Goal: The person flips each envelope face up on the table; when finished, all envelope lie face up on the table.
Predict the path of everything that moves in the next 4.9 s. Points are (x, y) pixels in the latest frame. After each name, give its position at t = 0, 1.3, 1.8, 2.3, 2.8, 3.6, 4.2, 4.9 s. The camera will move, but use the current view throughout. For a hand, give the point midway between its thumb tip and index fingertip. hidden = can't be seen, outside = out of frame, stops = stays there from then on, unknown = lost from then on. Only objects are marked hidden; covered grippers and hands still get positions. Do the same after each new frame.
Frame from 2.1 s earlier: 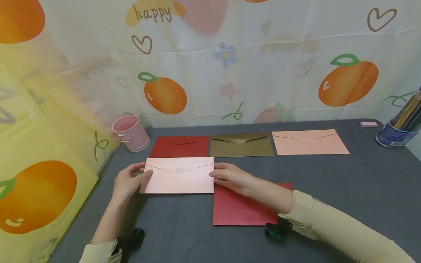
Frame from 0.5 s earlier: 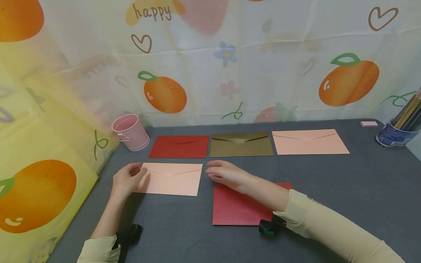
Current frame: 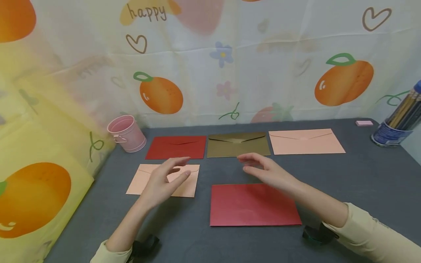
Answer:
red envelope: (253, 205) (253, 205) (253, 204) (253, 203) (255, 200) (255, 192) (253, 191) (244, 166)
left hand: (187, 166) (224, 211) (223, 213) (224, 214) (222, 209) (218, 197) (215, 195) (207, 157)
right hand: (236, 163) (266, 207) (266, 208) (267, 207) (269, 202) (274, 192) (277, 190) (265, 154)

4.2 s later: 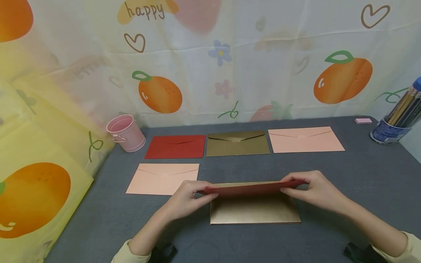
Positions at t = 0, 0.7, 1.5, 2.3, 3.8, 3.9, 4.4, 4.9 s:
red envelope: (253, 190) (243, 165) (241, 164) (240, 168) (239, 176) stops
gold envelope: (253, 203) (253, 203) (253, 203) (253, 203) (255, 223) stops
left hand: (215, 193) (207, 156) (207, 157) (212, 168) (239, 199) (234, 191) (216, 180) (219, 181)
right hand: (276, 188) (264, 153) (259, 151) (259, 160) (258, 164) (258, 165) stops

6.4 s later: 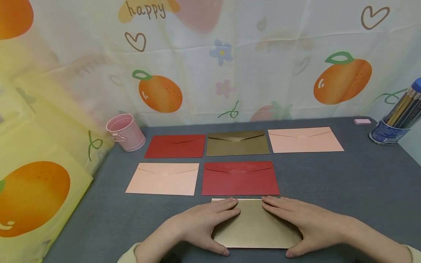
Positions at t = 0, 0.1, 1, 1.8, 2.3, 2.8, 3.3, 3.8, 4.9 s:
gold envelope: (257, 223) (257, 222) (255, 200) (258, 197) (276, 182) (304, 170) (321, 172) stops
left hand: (232, 229) (232, 228) (222, 204) (221, 195) (232, 173) (255, 157) (272, 159) (269, 160) (247, 223)
right hand: (268, 225) (269, 225) (277, 203) (286, 196) (304, 177) (330, 163) (349, 162) (347, 164) (266, 221)

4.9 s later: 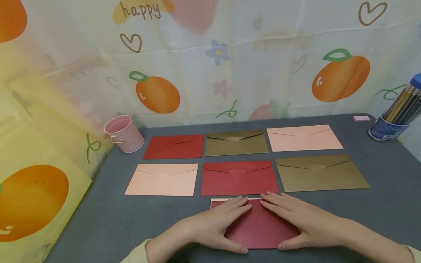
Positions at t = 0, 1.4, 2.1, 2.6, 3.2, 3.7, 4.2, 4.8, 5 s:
dark red envelope: (257, 223) (257, 212) (255, 203) (254, 203) (219, 203) (165, 216) (145, 222) stops
left hand: (246, 223) (231, 218) (225, 202) (222, 200) (191, 187) (141, 195) (126, 202) (125, 201) (130, 196)
right hand: (265, 221) (272, 217) (276, 202) (276, 201) (242, 191) (193, 202) (179, 207) (191, 206) (202, 205)

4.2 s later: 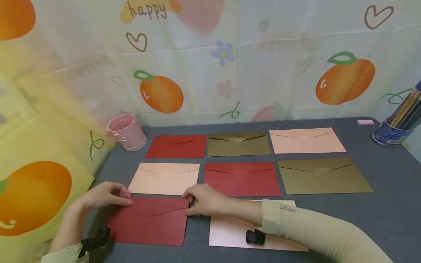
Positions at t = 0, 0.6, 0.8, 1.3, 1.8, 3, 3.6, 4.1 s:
pink envelope: (257, 224) (257, 224) (257, 224) (257, 224) (257, 224) (255, 209) (253, 207) (250, 206)
left hand: (128, 200) (127, 199) (132, 194) (204, 191) (228, 230) (223, 218) (215, 204) (211, 201)
right hand: (181, 206) (193, 206) (203, 205) (240, 210) (262, 227) (271, 217) (274, 205) (281, 202)

